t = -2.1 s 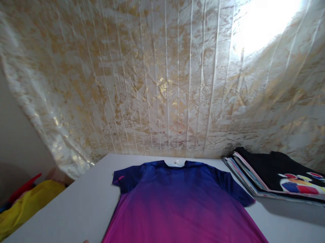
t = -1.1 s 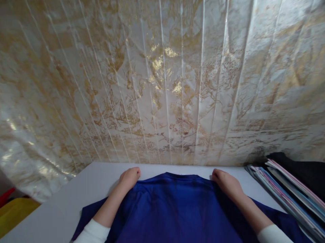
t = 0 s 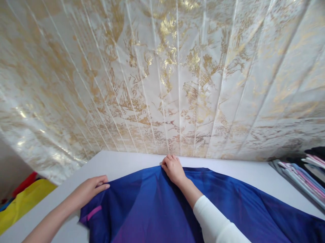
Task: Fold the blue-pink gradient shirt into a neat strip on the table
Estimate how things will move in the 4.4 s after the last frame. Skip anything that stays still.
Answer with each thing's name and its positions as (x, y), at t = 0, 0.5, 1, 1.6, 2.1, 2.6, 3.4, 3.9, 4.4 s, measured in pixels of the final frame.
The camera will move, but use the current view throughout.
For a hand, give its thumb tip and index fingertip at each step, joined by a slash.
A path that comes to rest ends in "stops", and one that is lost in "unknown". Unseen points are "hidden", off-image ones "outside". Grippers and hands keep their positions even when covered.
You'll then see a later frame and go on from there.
blue-pink gradient shirt: (175, 215) (178, 211) (192, 207) (195, 212) (191, 213) (190, 215) (191, 218) (188, 219) (193, 229)
left hand: (111, 185)/(103, 190) (120, 183)/(124, 183) (186, 186)/(180, 169) (186, 187)/(181, 170) (280, 223)/(257, 191) (274, 217)/(251, 188) (273, 217)/(252, 188) (261, 208)/(252, 189) (183, 226)/(181, 196)
right hand: (163, 164)/(163, 165) (163, 164)/(162, 163) (218, 168)/(218, 171) (239, 171)/(239, 177) outside/(320, 219) outside unknown

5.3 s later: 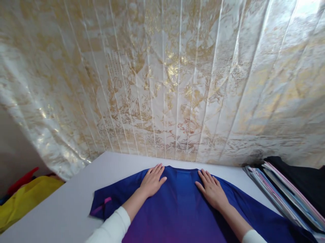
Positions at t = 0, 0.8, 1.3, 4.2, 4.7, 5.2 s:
blue-pink gradient shirt: (180, 213) (179, 223) (179, 209) (202, 223) (199, 206) (197, 205)
left hand: (167, 177)/(166, 167) (156, 187)/(155, 174) (159, 169)/(158, 161) (111, 230)/(109, 220) (161, 153)/(162, 154) (158, 159)/(157, 159)
right hand: (197, 182)/(199, 172) (206, 206)/(210, 188) (202, 178)/(203, 168) (168, 206)/(162, 193) (166, 198)/(166, 179) (190, 178)/(190, 178)

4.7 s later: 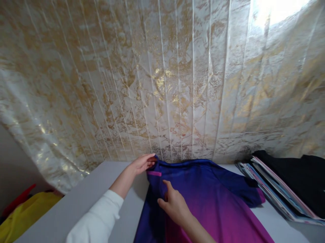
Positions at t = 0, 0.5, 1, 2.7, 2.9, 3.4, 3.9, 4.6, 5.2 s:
blue-pink gradient shirt: (196, 206) (195, 206) (188, 199) (197, 224) (197, 223) (190, 207) (188, 208) (192, 213) (188, 222)
left hand: (158, 157)/(158, 159) (156, 164)/(155, 164) (160, 161)/(158, 160) unknown
right hand: (164, 201)/(163, 183) (186, 180)/(186, 179) (186, 170)/(183, 164) (211, 202)/(215, 188) (208, 194)/(211, 183) (208, 172)/(206, 173) (182, 189)/(183, 189) (190, 189)/(184, 186) (182, 192)/(178, 185)

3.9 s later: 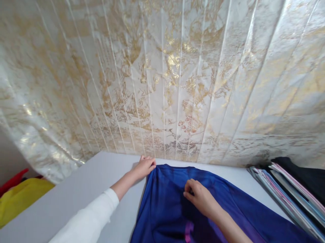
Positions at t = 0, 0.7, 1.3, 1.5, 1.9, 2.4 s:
blue-pink gradient shirt: (192, 215) (196, 219) (192, 231) (196, 233) (198, 232) (192, 219)
left hand: (157, 167)/(154, 168) (163, 165)/(161, 167) (150, 184)/(145, 188) (149, 190)/(148, 193) (155, 178)/(152, 175) (160, 163)/(158, 159)
right hand: (186, 191)/(187, 192) (194, 193)/(188, 187) (186, 195)/(181, 186) (178, 202)/(181, 185) (184, 190)/(190, 175) (185, 169)/(189, 161)

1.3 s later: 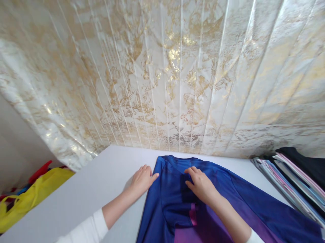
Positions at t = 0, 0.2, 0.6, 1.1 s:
blue-pink gradient shirt: (194, 211) (197, 212) (200, 213) (194, 203)
left hand: (156, 172)/(152, 175) (155, 177)/(154, 179) (160, 167)/(157, 165) (165, 155)/(162, 151)
right hand: (189, 181)/(184, 174) (182, 187)/(184, 173) (187, 177)/(193, 165) (188, 159)/(192, 153)

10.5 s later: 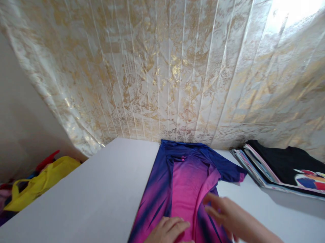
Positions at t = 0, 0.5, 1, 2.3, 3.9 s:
blue-pink gradient shirt: (184, 192) (185, 188) (179, 187) (182, 189) (182, 197)
right hand: (206, 207)/(202, 207) (228, 157)/(222, 156) (186, 153)/(182, 148) (222, 225)/(214, 217) outside

